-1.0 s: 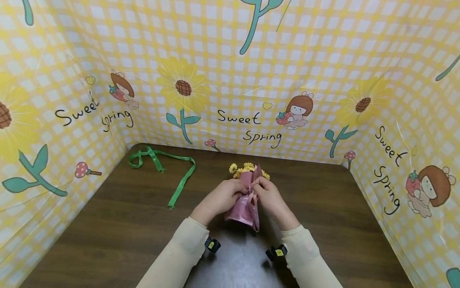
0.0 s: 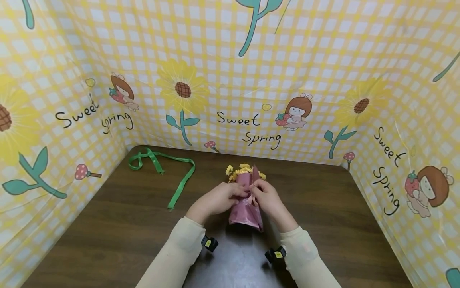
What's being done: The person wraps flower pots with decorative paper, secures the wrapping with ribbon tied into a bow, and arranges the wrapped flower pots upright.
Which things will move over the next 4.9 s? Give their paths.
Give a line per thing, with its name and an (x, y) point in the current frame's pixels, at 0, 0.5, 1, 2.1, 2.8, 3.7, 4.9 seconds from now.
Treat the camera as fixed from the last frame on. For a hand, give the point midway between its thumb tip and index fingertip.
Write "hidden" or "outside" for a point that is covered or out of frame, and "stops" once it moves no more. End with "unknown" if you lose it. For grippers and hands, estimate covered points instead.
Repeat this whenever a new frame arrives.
right hand: (243, 189) (244, 189) (244, 190) (243, 195) (240, 197) (237, 201) (248, 218)

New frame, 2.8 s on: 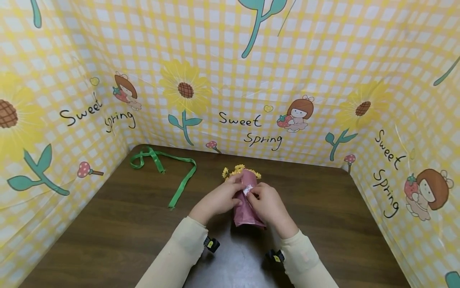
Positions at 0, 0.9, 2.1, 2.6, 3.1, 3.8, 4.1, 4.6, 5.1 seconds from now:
left hand: (237, 193) (236, 198) (238, 197) (237, 197) (235, 199) stops
right hand: (241, 197) (238, 201) (249, 218) (250, 217) (245, 217) (233, 221) (234, 224) (258, 221) (258, 226)

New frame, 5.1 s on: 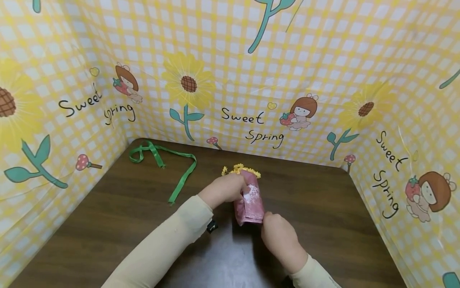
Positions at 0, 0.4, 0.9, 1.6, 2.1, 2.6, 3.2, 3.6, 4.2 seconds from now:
right hand: (259, 223) (261, 228) (263, 227) (261, 226) (257, 215) (248, 204) (243, 205) stops

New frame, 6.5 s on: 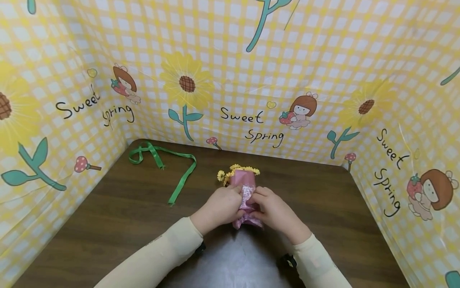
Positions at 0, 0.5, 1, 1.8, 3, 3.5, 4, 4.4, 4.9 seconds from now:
left hand: (236, 203) (237, 201) (238, 199) (240, 200) (237, 200) (238, 198) (236, 194) (229, 195) (231, 198)
right hand: (241, 209) (241, 209) (241, 206) (244, 205) (243, 206) (242, 199) (247, 197) (245, 202) (245, 196)

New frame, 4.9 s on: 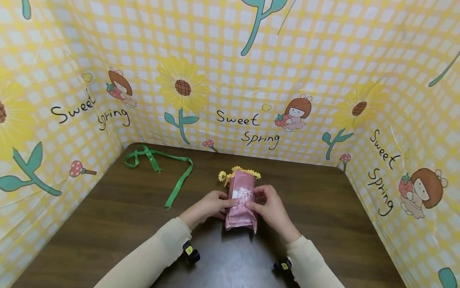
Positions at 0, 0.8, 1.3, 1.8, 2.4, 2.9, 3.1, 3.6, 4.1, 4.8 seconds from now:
yellow flower pot wrapped in pink paper: (242, 198) (236, 205) (236, 207) stops
green ribbon: (165, 155) (165, 155) (165, 155) (169, 159) (173, 165) (211, 169) (211, 169) (211, 169) (211, 170) (226, 174)
left hand: (228, 200) (224, 209) (199, 201) (171, 193) (231, 145) (248, 176) (232, 203) (231, 212) (230, 215) (231, 215)
right hand: (242, 197) (233, 215) (231, 217) (232, 218) (232, 217) (232, 216) (231, 217) (233, 217) (265, 185) (301, 178)

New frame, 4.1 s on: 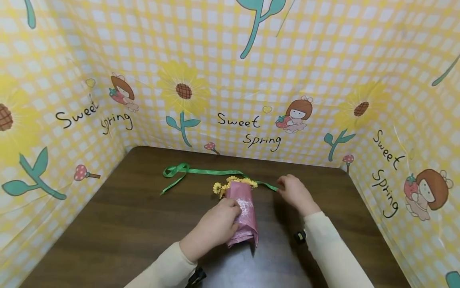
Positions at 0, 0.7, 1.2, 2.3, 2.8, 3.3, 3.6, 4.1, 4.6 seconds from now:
green ribbon: (212, 172) (228, 176) stops
left hand: (231, 218) (232, 218) (231, 217) (224, 204) (163, 186) (223, 207) (230, 219) (230, 219) (230, 213)
right hand: (267, 187) (303, 179) (279, 187) (234, 223) (233, 223) (233, 223) (251, 205) (304, 192) unknown

